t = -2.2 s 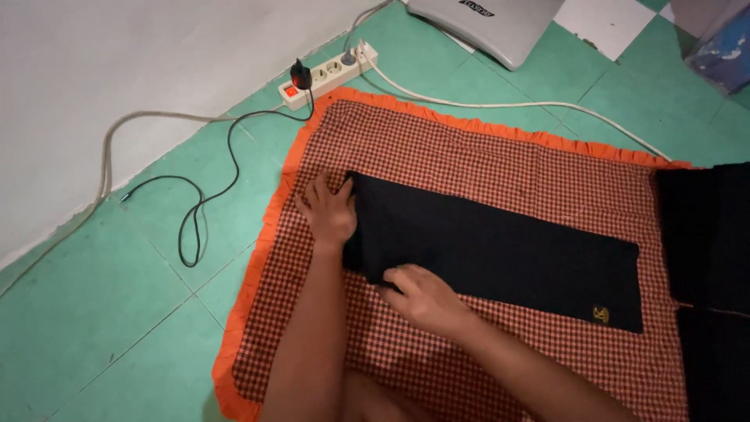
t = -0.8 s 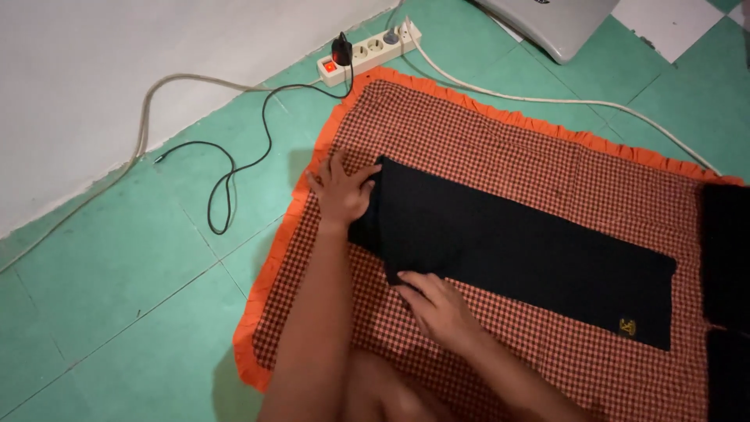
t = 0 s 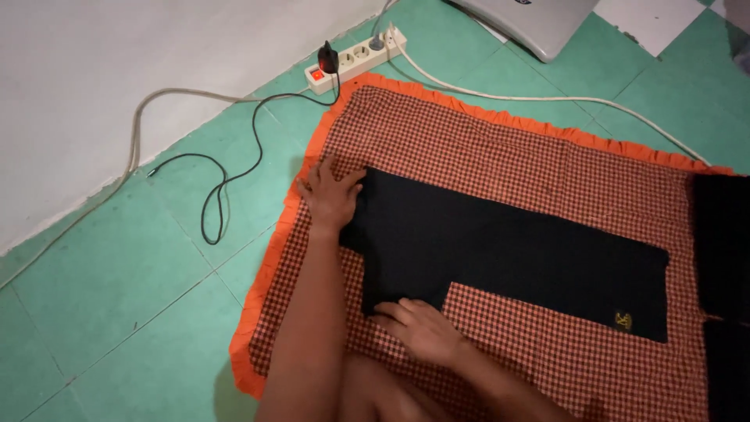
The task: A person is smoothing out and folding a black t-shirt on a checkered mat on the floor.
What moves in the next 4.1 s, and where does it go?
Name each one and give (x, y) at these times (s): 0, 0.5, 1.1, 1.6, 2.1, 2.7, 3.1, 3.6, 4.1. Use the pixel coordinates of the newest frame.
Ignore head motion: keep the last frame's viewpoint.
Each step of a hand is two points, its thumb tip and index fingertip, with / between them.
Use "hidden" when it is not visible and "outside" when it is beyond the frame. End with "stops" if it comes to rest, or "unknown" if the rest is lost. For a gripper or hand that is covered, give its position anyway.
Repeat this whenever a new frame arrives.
left hand: (360, 186)/(360, 174) (339, 186)/(350, 173) (359, 187)/(361, 170) (360, 186)/(365, 167) (362, 185)/(363, 169) (470, 272)/(474, 252) (473, 246)/(489, 233) (463, 240)/(479, 229) (469, 235)/(478, 230)
right hand: (392, 330)/(375, 316) (393, 330)/(376, 315) (389, 323)/(374, 305) (384, 320)/(371, 302) (388, 331)/(371, 313) (640, 287)/(656, 285) (634, 282)/(649, 286) (645, 281)/(658, 270) (647, 269)/(653, 262)

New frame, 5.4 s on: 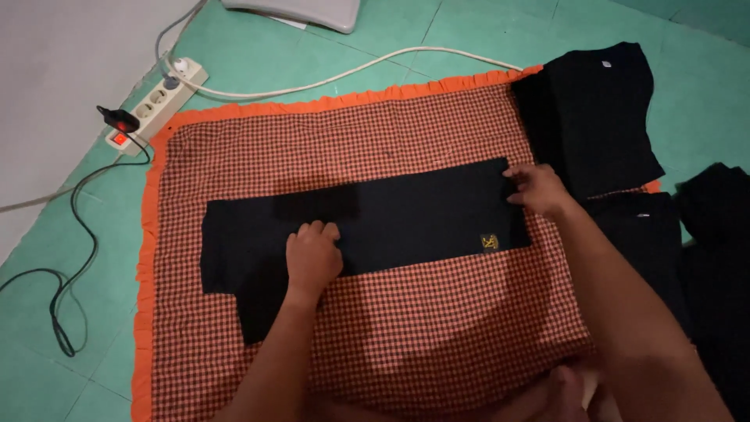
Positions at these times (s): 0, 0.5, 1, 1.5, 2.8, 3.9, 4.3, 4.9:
left hand: (326, 244)/(331, 241) (321, 245)/(326, 241) (319, 244)/(324, 240) (323, 250)/(324, 242) (331, 228)/(312, 194) (178, 274)/(180, 276) (203, 299)/(200, 301) (196, 307)/(196, 302)
right hand: (508, 202)/(509, 178) (509, 210)/(509, 180) (515, 213)/(513, 183) (473, 203)/(481, 167) (427, 229)/(451, 181) (429, 229)/(457, 179) stops

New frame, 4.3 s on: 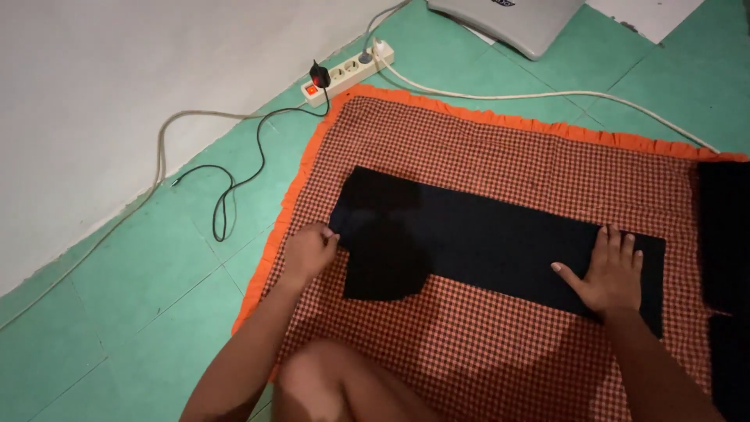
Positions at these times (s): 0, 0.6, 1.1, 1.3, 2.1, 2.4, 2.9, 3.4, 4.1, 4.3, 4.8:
left hand: (332, 239)/(328, 240) (326, 243)/(326, 239) (415, 222)/(404, 185) (397, 198)/(376, 160) (476, 261)/(482, 219) (480, 265)/(478, 219) (476, 261)/(477, 215) (483, 261)/(483, 212) (385, 189)/(361, 165) (391, 228)/(375, 235) (371, 271)/(359, 264)
right hand: (556, 268)/(607, 232) (555, 268)/(606, 232) (556, 269)/(607, 232) (557, 270)/(610, 233) (563, 269)/(616, 232) (617, 288)/(667, 253) (576, 260)/(608, 225) (569, 257)/(609, 225) (554, 264)/(594, 232) (555, 265)/(590, 235) (425, 270)/(446, 265)

